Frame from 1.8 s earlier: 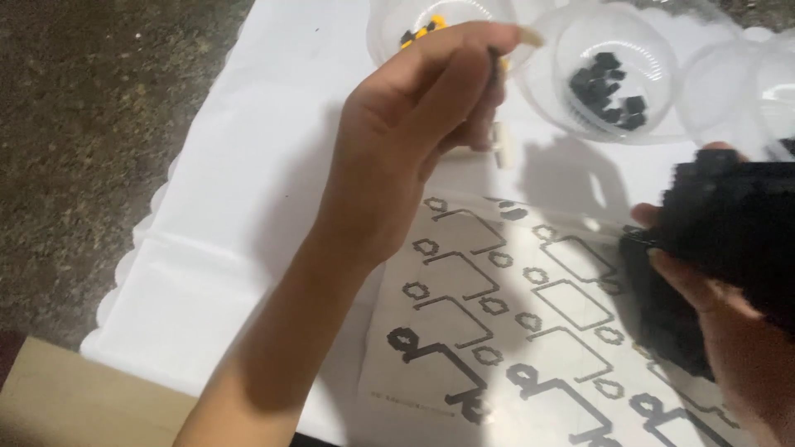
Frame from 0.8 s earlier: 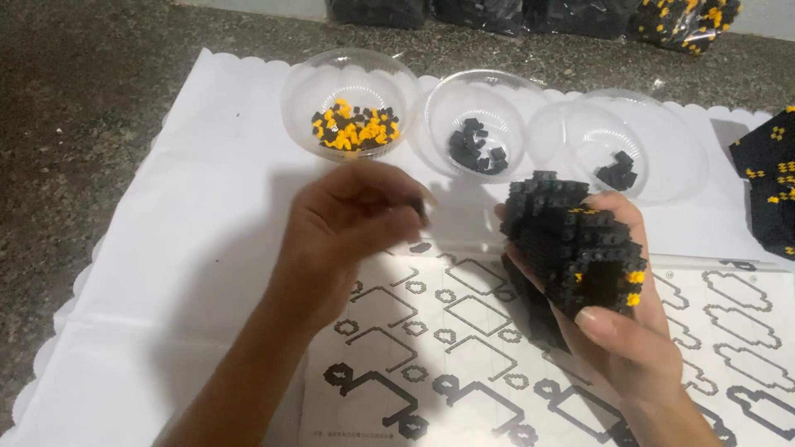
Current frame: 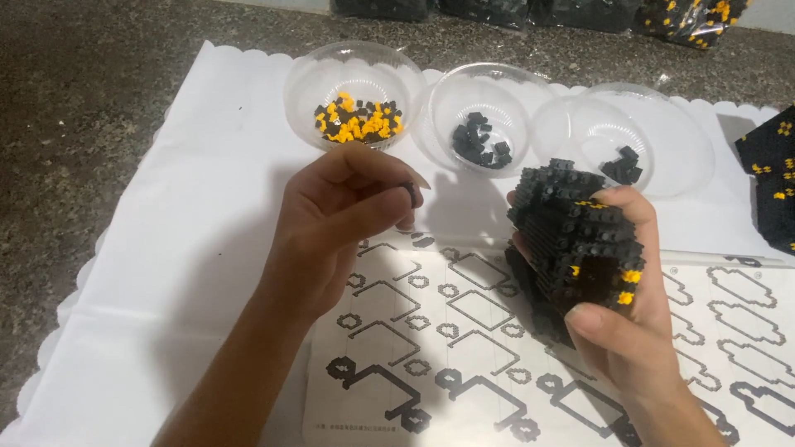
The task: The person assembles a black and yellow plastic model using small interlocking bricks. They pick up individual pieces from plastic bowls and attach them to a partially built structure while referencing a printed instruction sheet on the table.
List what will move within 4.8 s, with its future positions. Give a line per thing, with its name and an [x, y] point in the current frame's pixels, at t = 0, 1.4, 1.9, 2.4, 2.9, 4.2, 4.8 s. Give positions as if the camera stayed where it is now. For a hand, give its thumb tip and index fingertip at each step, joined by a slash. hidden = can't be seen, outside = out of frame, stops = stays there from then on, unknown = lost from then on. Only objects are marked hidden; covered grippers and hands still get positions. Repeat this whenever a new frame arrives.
hollow black brick model section with yellow accents: [576, 238] [543, 250] [530, 269] [517, 276] [522, 269] [532, 275] [519, 282]
left hand: [403, 204]/[402, 186] [423, 243]/[422, 232] [408, 233]/[398, 221] [403, 228]/[397, 221] [460, 274]/[448, 266] [477, 288]/[467, 275] [433, 234]/[436, 204]
right hand: [575, 315]/[600, 201] [540, 325]/[564, 205] [535, 344]/[537, 218] [522, 345]/[516, 220] [530, 331]/[525, 218] [542, 334]/[524, 213] [546, 350]/[518, 208]

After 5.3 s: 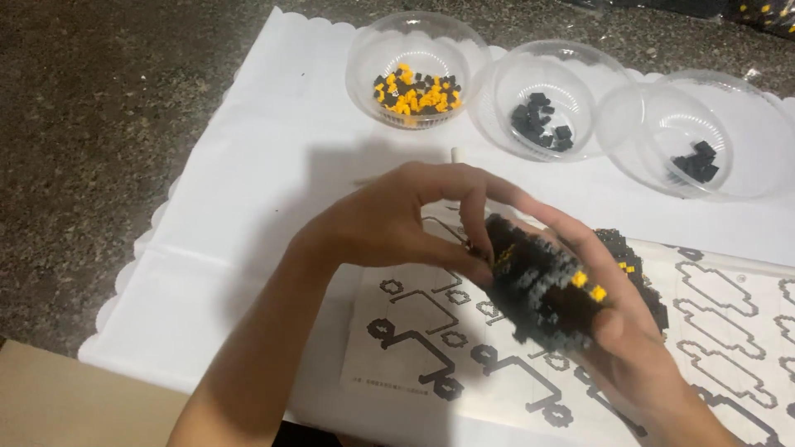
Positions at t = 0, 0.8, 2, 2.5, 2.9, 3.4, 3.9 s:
hollow black brick model section with yellow accents: [542, 283] [603, 264] [619, 276] [625, 276] [601, 246] [510, 298] [487, 301]
small black brick: hidden hidden hidden hidden hidden [461, 208] [432, 134]
left hand: [489, 275]/[472, 252] [543, 264]/[513, 242] [591, 310]/[544, 291] [620, 308]/[563, 310] [554, 284]/[537, 268] [489, 235]/[448, 206] [451, 150]/[440, 136]
right hand: [609, 316]/[525, 208] [770, 278]/[577, 180] [780, 242]/[569, 197] [778, 234]/[548, 210] [649, 272]/[561, 232] [491, 356]/[503, 243] [472, 347]/[471, 260]

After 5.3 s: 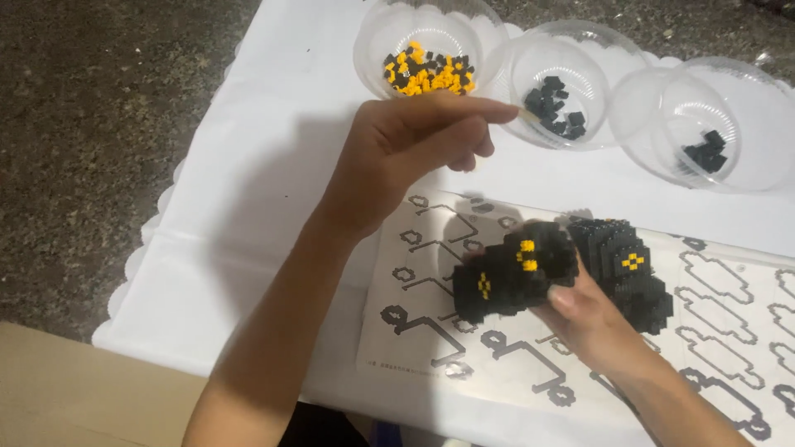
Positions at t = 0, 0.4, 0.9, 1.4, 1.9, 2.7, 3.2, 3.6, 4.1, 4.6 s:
hollow black brick model section with yellow accents: [514, 272] [525, 271] [539, 259] [510, 198] [491, 223] [502, 213] stops
left hand: [474, 131]/[504, 116] [482, 131]/[509, 120] [470, 115]/[474, 111] [426, 178]/[420, 182] [415, 143]/[407, 150] [418, 160]/[415, 174] [425, 158]/[420, 161] [436, 143]/[430, 144] [458, 149]/[453, 156] [448, 140]/[459, 134]
right hand: [551, 289]/[499, 235] [580, 252]/[505, 236] [606, 233]/[500, 229] [476, 215]/[502, 176] [432, 260]/[461, 205] [451, 235]/[494, 184] [448, 233]/[477, 185] [446, 237]/[485, 184] stops

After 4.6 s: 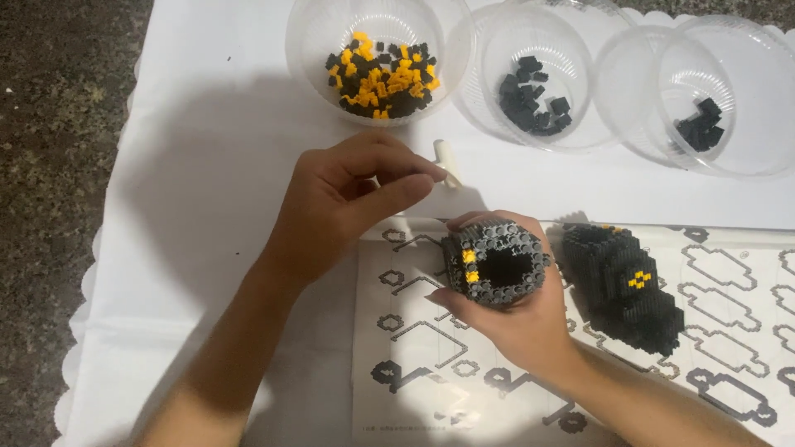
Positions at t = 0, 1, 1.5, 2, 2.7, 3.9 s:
left hand: [425, 184]/[437, 174] [419, 180]/[423, 163] [419, 179]/[420, 165] [416, 178]/[418, 167] [398, 163]/[400, 156] [417, 185]/[404, 177]

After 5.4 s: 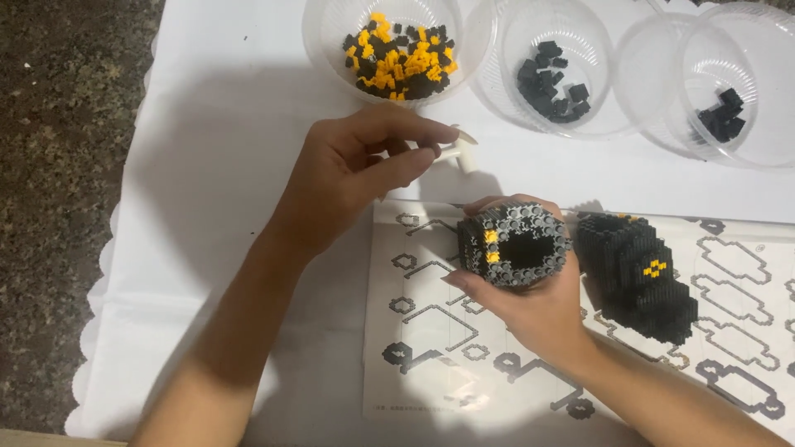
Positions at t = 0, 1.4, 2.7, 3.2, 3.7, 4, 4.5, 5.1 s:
hollow black brick model section with yellow accents: [514, 245] [518, 243] [516, 245] [516, 246] [510, 247] [511, 254] [529, 249] [731, 317]
small black brick: [431, 149] [423, 147] hidden [426, 178] [431, 186] [434, 190] [439, 197] [439, 197]
left hand: [428, 157]/[447, 138] [426, 160]/[436, 139] [427, 159]/[437, 136] [422, 193]/[439, 174] [487, 239]/[504, 172] [499, 285]/[538, 211] [497, 274]/[531, 202] [644, 297]/[759, 240]
right hand: [451, 274]/[493, 212] [451, 271]/[482, 216] [451, 275]/[494, 210] [452, 276]/[496, 211] [456, 280]/[497, 210] [475, 268]/[502, 205] [473, 276]/[544, 202] [639, 320]/[758, 219]

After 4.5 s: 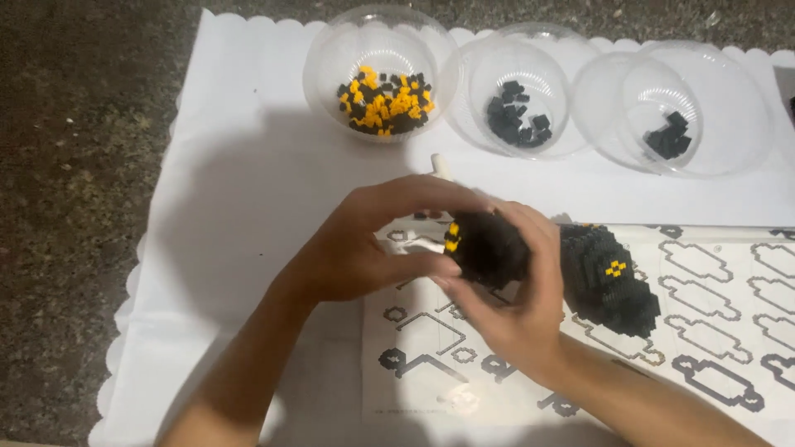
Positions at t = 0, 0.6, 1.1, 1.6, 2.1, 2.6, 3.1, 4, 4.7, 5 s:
hollow black brick model section with yellow accents: [487, 248] [626, 282] [696, 266] [667, 263] [651, 264] [639, 270] [654, 268] [715, 225] [782, 178] [769, 180]
left hand: [459, 268]/[480, 207] [555, 268]/[615, 216] [659, 292]/[711, 244] [642, 286]/[682, 254] [607, 277]/[652, 263] [578, 276]/[651, 249] [599, 280]/[663, 222] [579, 211]/[596, 168] [520, 205]/[532, 172] [597, 288]/[609, 211]
right hand: [448, 277]/[500, 210] [573, 298]/[639, 207] [627, 252]/[690, 217] [636, 270]/[672, 218] [613, 256]/[660, 221] [615, 255]/[639, 221] [616, 257]/[661, 229] [647, 244]/[752, 179] outside/[771, 132] outside/[748, 120]

